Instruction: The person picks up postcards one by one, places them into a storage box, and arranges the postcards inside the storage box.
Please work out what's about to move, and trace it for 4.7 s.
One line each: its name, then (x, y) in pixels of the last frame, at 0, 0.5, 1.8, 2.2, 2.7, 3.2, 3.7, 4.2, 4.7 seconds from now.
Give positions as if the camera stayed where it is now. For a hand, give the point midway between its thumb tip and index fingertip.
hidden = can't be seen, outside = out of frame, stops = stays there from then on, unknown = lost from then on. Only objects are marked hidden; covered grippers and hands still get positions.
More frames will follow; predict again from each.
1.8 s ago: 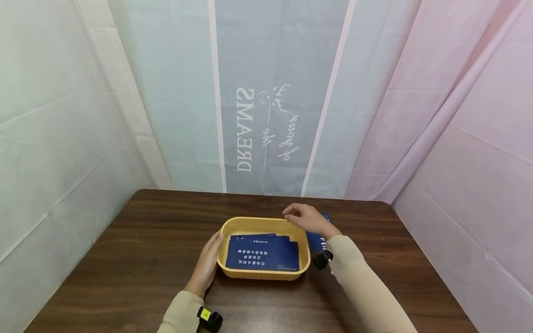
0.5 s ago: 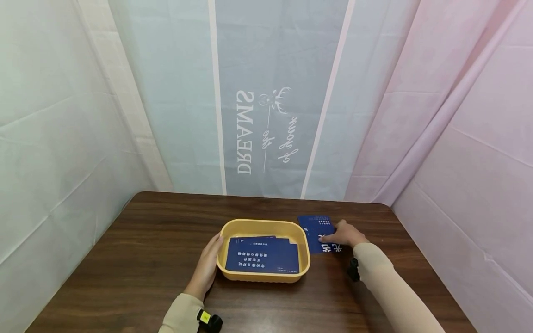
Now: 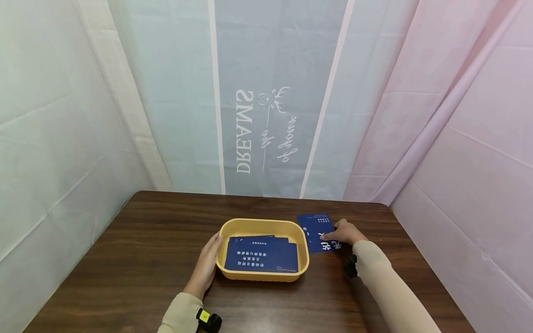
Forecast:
blue postcard with four large white characters: (321, 233) (321, 232) (323, 227) (322, 222) (311, 220) (285, 225) (268, 240) (257, 245) (253, 245)
right hand: (336, 235) (335, 235) (343, 221) (339, 215) (323, 208) (295, 210) (272, 224) (260, 229) (257, 233)

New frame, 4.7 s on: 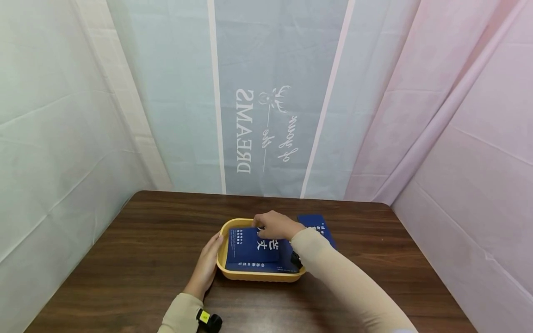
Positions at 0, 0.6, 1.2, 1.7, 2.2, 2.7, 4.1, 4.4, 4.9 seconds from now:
right hand: (257, 233) (260, 240) (260, 242) (260, 244) (260, 243) (260, 242) (273, 233) (286, 223) (314, 224)

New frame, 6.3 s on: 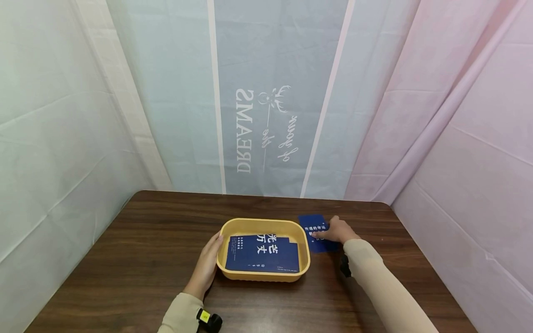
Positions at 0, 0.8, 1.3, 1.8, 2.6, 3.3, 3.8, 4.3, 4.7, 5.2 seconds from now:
blue postcard with three lines of white text: (317, 233) (319, 234) (319, 233) (318, 228) (311, 209) (279, 227) (268, 239) (266, 246) (266, 250) (266, 252)
right hand: (329, 232) (330, 232) (334, 228) (336, 220) (326, 198) (285, 213) (272, 226) (267, 239) (266, 243) (266, 247)

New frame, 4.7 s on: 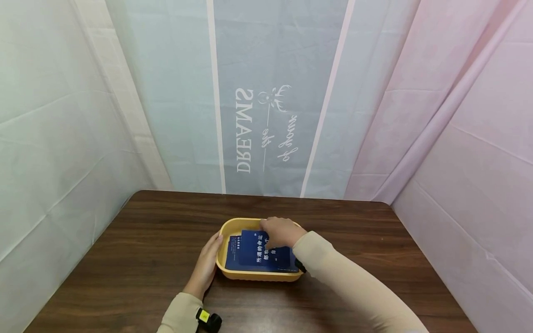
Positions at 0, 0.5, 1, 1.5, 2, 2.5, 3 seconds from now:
right hand: (265, 243) (266, 247) (265, 248) (266, 247) (273, 237) (284, 235) unknown

